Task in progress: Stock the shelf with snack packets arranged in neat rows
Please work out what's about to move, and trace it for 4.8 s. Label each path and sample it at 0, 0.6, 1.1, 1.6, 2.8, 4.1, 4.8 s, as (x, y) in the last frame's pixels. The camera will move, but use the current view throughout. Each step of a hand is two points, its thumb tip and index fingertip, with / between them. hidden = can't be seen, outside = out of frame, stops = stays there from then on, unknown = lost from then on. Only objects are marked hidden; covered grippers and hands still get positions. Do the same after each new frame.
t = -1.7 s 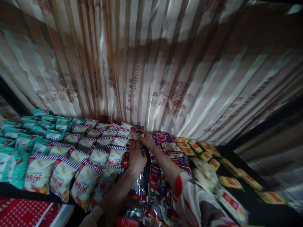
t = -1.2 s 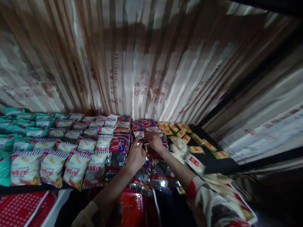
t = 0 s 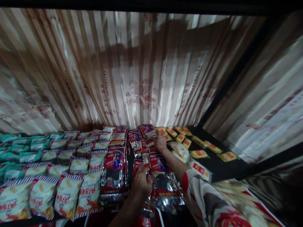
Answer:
red and silver snack packet: (151, 143) (144, 147) (126, 144) (117, 141) (116, 145) stops
left hand: (148, 177)/(149, 169) (142, 154)/(135, 149) (124, 154)/(123, 149) (116, 160)/(113, 155) (115, 160)/(112, 154) (155, 183)/(158, 178) (158, 184)/(159, 179)
right hand: (154, 138)/(156, 131) (150, 144)/(152, 141) (132, 142)/(132, 142) (122, 139)/(121, 138) (119, 142)/(123, 137) (161, 152)/(165, 145) (166, 157)/(168, 156)

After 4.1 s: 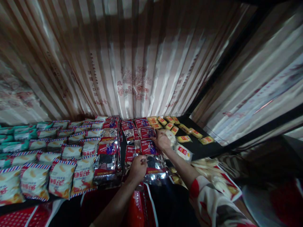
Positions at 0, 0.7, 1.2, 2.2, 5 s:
red and silver snack packet: (151, 154) (153, 155) (154, 156) (127, 158) (104, 144)
left hand: (145, 163)/(147, 158) (148, 163)/(149, 160) (148, 164)/(147, 156) (122, 158)/(118, 155) (103, 164)/(101, 158)
right hand: (152, 137)/(156, 131) (156, 142)/(157, 141) (159, 139)/(158, 141) (127, 140)/(129, 134) (112, 137)/(114, 130)

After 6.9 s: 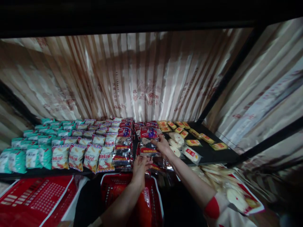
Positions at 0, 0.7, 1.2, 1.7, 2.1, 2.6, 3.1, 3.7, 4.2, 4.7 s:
red and silver snack packet: (149, 141) (126, 145) (122, 146) (121, 146) (122, 147) (121, 146) (122, 146) stops
left hand: (147, 154)/(146, 157) (123, 158)/(123, 160) (117, 161)/(117, 161) (115, 161)/(115, 162) (115, 159)/(115, 162) (116, 159)/(116, 162) (117, 158)/(117, 162) (116, 159)/(118, 163) (116, 156)/(119, 162) unknown
right hand: (152, 140)/(152, 134) (130, 142)/(131, 142) (125, 144)/(128, 141) (124, 143)/(128, 138) (124, 144)/(127, 136) (122, 144)/(126, 135) (117, 147)/(119, 139) (117, 145)/(119, 138) (117, 145)/(119, 137) (125, 145)/(126, 137)

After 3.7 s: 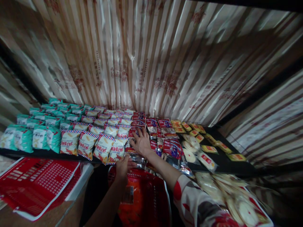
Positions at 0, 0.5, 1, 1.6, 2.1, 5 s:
red and silver snack packet: (172, 152) (172, 152) (172, 152) (171, 156) (172, 156) (139, 115)
right hand: (131, 140)/(133, 132) (131, 139)/(133, 131) (141, 141)/(142, 133) (177, 152)/(181, 145) (180, 152)/(183, 146) unknown

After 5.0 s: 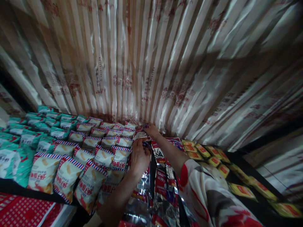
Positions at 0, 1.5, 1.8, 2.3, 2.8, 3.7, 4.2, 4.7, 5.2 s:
red and silver snack packet: hidden hidden hidden (193, 199) (193, 199) (210, 203) (201, 201) (167, 165) (144, 152)
left hand: (144, 149)/(145, 139) (149, 148)/(146, 141) (149, 148)/(145, 142) (172, 172)/(172, 164) outside outside outside/(184, 206) (162, 188)/(153, 175) (138, 176)/(134, 171)

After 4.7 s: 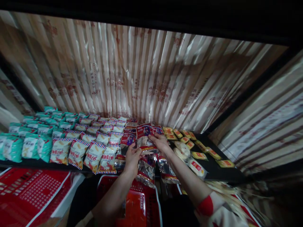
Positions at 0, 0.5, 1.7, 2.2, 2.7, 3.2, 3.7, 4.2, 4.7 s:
red and silver snack packet: (146, 138) (132, 133) (130, 136) stops
red and silver snack packet: (161, 139) (161, 139) (161, 139) (161, 139) (161, 139) (160, 141) (161, 137) (160, 135) (137, 142)
left hand: (140, 148)/(136, 144) (126, 145)/(124, 142) (124, 146)/(122, 143) (124, 151)/(123, 146) (135, 153)/(139, 150) (156, 161)/(161, 159) (158, 161)/(161, 160) (158, 147)/(156, 147) (134, 151)/(134, 149)
right hand: (148, 135)/(148, 137) (135, 131)/(134, 133) (125, 132)/(125, 130) (125, 133)/(124, 130) (147, 133)/(147, 128) (162, 140)/(166, 139) (165, 140)/(168, 137) (164, 140)/(169, 134) (143, 147)/(144, 138)

